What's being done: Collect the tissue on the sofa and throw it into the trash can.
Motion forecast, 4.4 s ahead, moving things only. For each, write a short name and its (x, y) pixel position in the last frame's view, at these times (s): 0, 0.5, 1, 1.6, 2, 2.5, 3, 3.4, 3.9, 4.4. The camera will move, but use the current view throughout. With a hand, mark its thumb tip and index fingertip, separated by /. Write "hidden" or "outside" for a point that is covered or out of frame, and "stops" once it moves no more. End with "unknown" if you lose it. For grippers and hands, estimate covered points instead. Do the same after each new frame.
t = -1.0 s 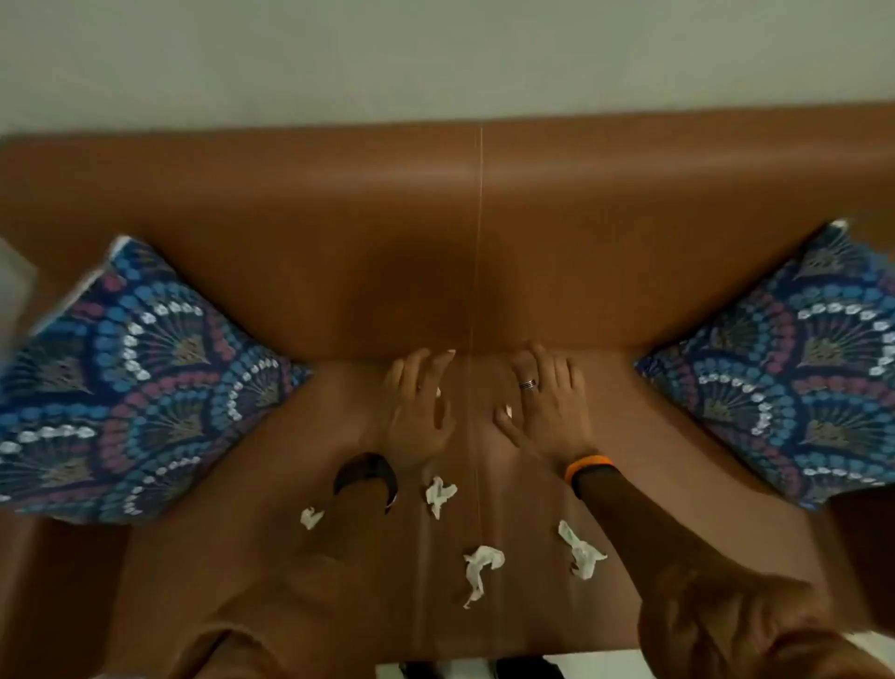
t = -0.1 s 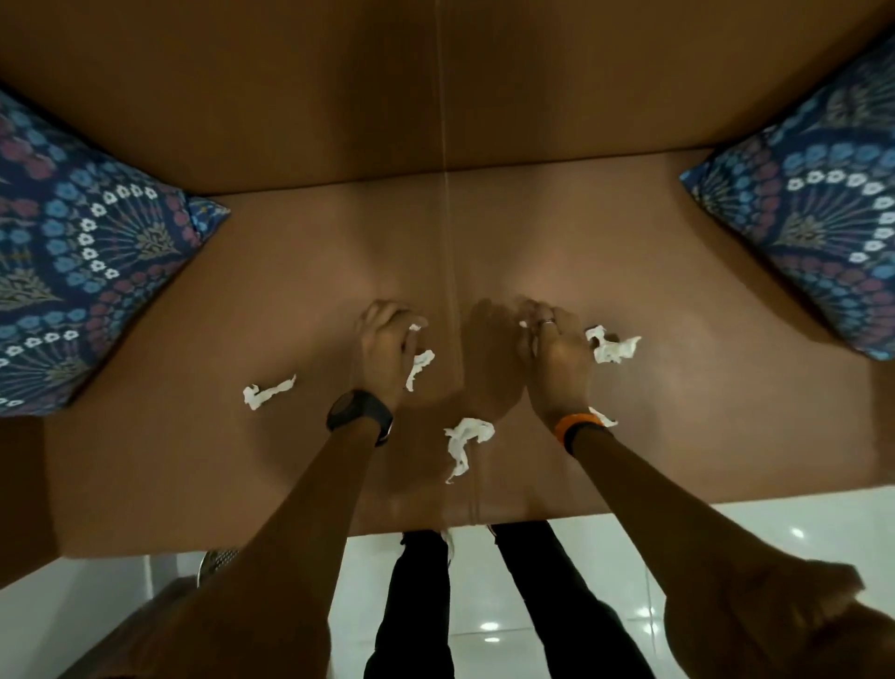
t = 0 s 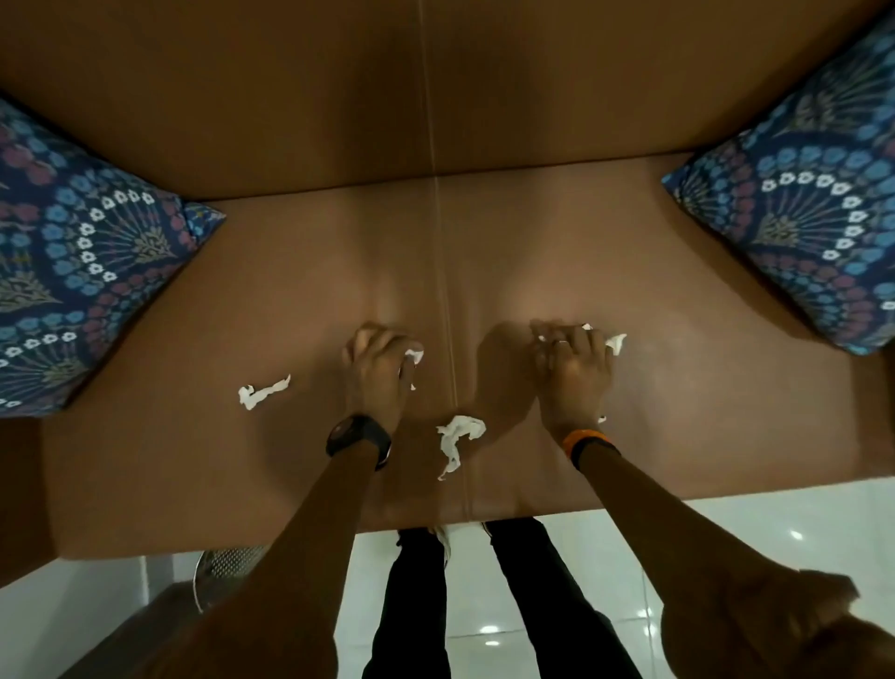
thin twisted white tissue: (262, 392) (262, 392) (262, 392) (262, 392) (262, 392) (330, 378) (360, 393) (367, 417) hidden hidden
small crumpled white tissue: (414, 361) (412, 382) (249, 550) (252, 575) hidden hidden hidden hidden hidden hidden
curved crumpled white tissue: (456, 437) (456, 437) (456, 437) (456, 437) (456, 437) (459, 438) (527, 425) (448, 442) hidden hidden
tapered crumpled white tissue: (601, 419) (601, 419) (601, 419) (601, 419) (601, 419) (601, 419) (565, 399) (459, 413) hidden hidden
crumpled white tissue: (611, 342) (442, 458) (282, 570) (250, 583) hidden hidden hidden hidden hidden hidden
left hand: (408, 358)/(420, 354) (408, 398)/(418, 388) (258, 557)/(260, 548) (266, 582)/(246, 557) (268, 511)/(261, 484) (331, 426)/(343, 408) (391, 426)/(398, 389) (367, 429)/(374, 413) (228, 604)/(236, 599) (229, 583)/(200, 566)
right hand: (552, 359)/(554, 353) (535, 368)/(522, 363) (286, 556)/(277, 553) (264, 577)/(260, 560) (360, 525)/(345, 506) (471, 465)/(466, 441) (550, 438)/(552, 430) (466, 450)/(463, 445) (260, 593)/(258, 587) (214, 604)/(215, 568)

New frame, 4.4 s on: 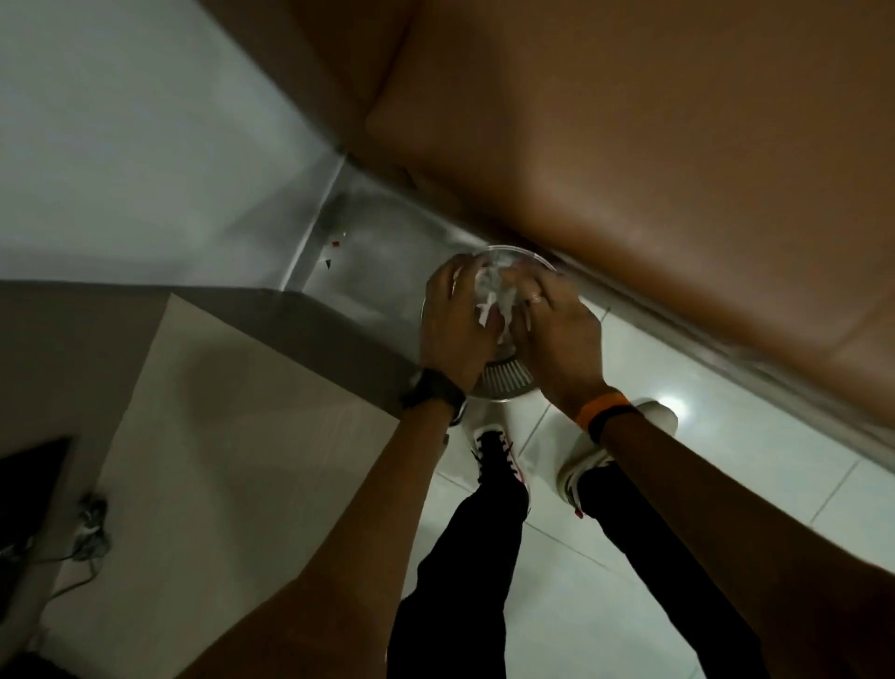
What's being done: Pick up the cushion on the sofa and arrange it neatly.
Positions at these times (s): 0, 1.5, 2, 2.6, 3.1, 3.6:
left hand: (506, 301)/(479, 261) outside unknown
right hand: (504, 307)/(515, 270) outside unknown

